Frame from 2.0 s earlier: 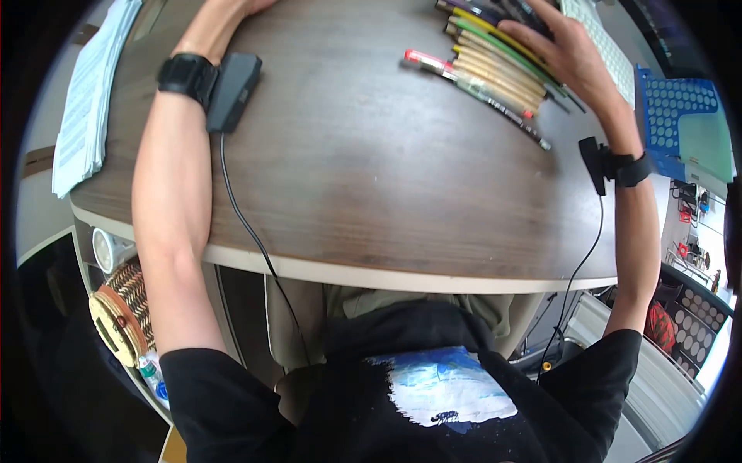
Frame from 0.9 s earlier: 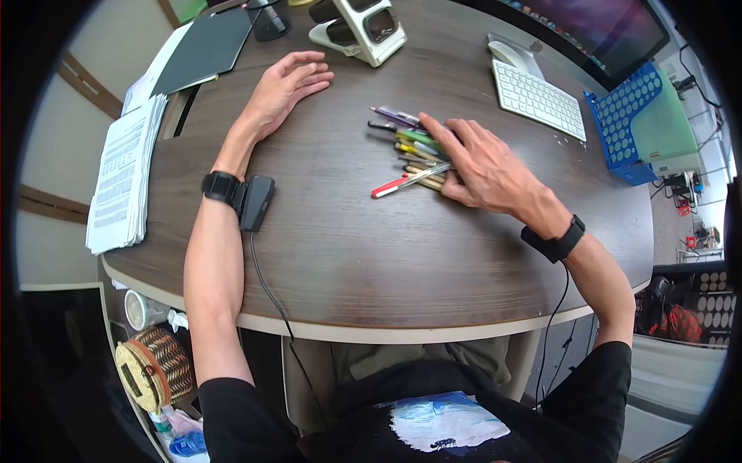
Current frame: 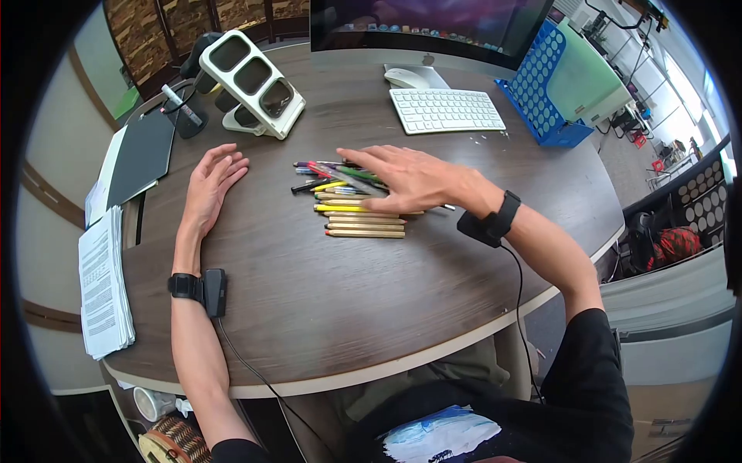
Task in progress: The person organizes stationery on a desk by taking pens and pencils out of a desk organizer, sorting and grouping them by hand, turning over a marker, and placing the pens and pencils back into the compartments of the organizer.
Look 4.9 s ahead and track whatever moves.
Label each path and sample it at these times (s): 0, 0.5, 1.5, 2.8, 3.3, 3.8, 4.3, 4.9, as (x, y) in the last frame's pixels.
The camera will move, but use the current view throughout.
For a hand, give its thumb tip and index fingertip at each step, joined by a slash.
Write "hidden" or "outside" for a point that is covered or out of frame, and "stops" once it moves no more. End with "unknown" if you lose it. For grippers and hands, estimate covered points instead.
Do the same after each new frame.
bunch of pens and pencils: (354, 197) (342, 216) (403, 209) (412, 210) (412, 210) (411, 211) (420, 211) (433, 207)
black and white marker pen: hidden (392, 173) (434, 137) (423, 141) (399, 131) (396, 164) (422, 176) (449, 186)
left hand: (228, 156)/(236, 147) (228, 158)/(235, 147) (358, 229)/(336, 155) (414, 147)/(408, 128) (397, 143)/(382, 121) (362, 180)/(358, 158) (389, 257)/(396, 181) (410, 241)/(419, 182)
right hand: (370, 201)/(349, 150) (360, 254)/(323, 223) (470, 185)/(453, 162) (465, 174)/(453, 170) (464, 173)/(451, 171) (462, 175)/(449, 172) (461, 183)/(450, 175) (460, 209)/(453, 195)

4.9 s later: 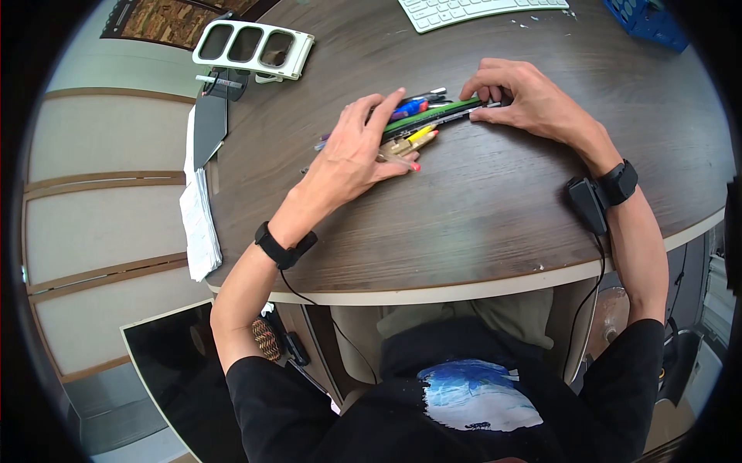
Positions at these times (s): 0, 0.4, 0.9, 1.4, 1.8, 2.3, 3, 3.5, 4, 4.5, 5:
bunch of pens and pencils: (408, 125) (402, 137) (405, 133) (410, 132) (409, 136) (403, 143) (395, 144) (391, 145) (389, 146) (407, 136) (416, 130)
black and white marker pen: (420, 96) (406, 88) (406, 74) (422, 79) (424, 79) (414, 97) (370, 99) (370, 99) (338, 87) (334, 88) (412, 68)
purple pencil: hidden hidden hidden hidden hidden (414, 126) (379, 135) (379, 133) (370, 132) (356, 128) (342, 124)
left hand: (411, 163)/(405, 94) (398, 191)/(373, 96) (409, 160)/(377, 89) (420, 165)/(392, 83) (402, 195)/(384, 99) (402, 187)/(383, 104) (393, 190)/(359, 110) (383, 194)/(347, 122) (379, 205)/(343, 122) (393, 190)/(366, 108) (390, 183)/(363, 95)
right hand: (478, 118)/(468, 99) (468, 123)/(459, 110) (456, 130)/(451, 119) (462, 102)/(460, 64) (460, 134)/(446, 94) (473, 92)/(463, 76) (624, 350)/(629, 281) (485, 94)/(454, 64) (398, 74)/(371, 49) (370, 75)/(341, 66) (460, 74)/(452, 57)

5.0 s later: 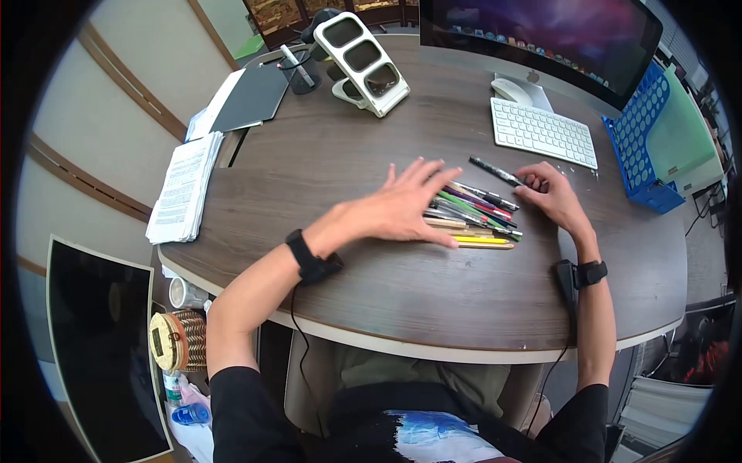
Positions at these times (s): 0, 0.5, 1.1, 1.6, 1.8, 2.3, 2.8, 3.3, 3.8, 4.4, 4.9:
bunch of pens and pencils: (467, 216) (453, 216) (453, 216) (453, 216) (451, 216) stops
black and white marker pen: (499, 174) (508, 171) (522, 157) stops
clear pen with black grip: hidden (477, 190) (477, 190) (477, 190) (473, 191) (465, 199) (493, 172) (512, 160) (508, 155) stops
left hand: (452, 250)/(455, 172) (322, 112)/(337, 113) (335, 121)/(344, 119) (338, 125)/(346, 122) (338, 126)/(346, 123) (340, 127)/(347, 122) stops
right hand: (519, 192)/(518, 177) (534, 189)/(536, 180) (553, 177)/(556, 172) (511, 202)/(510, 185) (493, 211)/(491, 195) (494, 220)/(490, 205) (524, 202)/(520, 195) (534, 193)/(536, 185) (502, 207)/(501, 195) (504, 202)/(507, 190) (504, 212)/(501, 204)

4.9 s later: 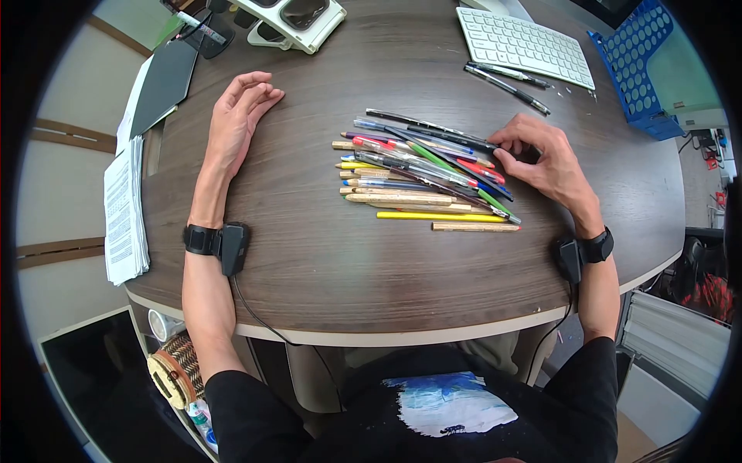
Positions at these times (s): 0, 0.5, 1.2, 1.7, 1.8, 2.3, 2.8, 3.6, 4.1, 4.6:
slim black pen: (454, 138) (491, 96) (497, 83) stops
purple pencil: (402, 146) (402, 146) (402, 146) (402, 146) (411, 141) (423, 142) (490, 81) (437, 107) (434, 128) (433, 124)
right hand: (499, 155)/(495, 144) (527, 119)/(526, 108) (506, 151)/(506, 145) (485, 171)/(484, 156) (478, 170)/(475, 154) (486, 166)/(489, 157) (533, 118)/(540, 118) (501, 137)/(494, 116) (501, 142)/(493, 130) (483, 163)/(478, 151)

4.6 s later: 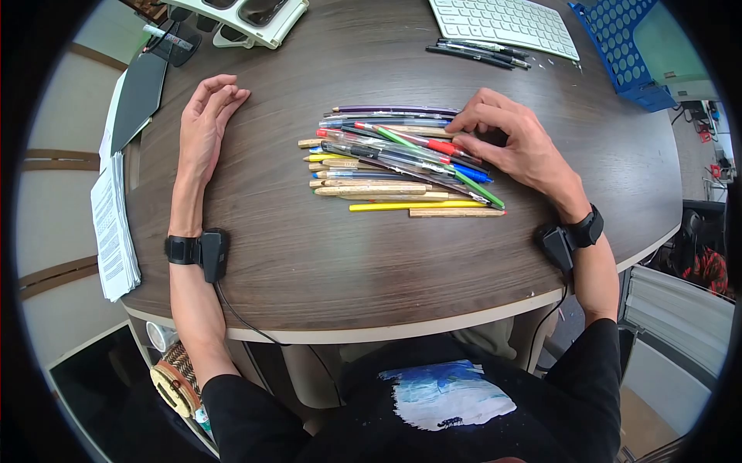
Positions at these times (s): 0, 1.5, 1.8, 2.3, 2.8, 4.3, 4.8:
short natural wood pencil: (422, 131) (463, 64) stops
right hand: (459, 142)/(453, 131) (482, 107)/(476, 98) stops

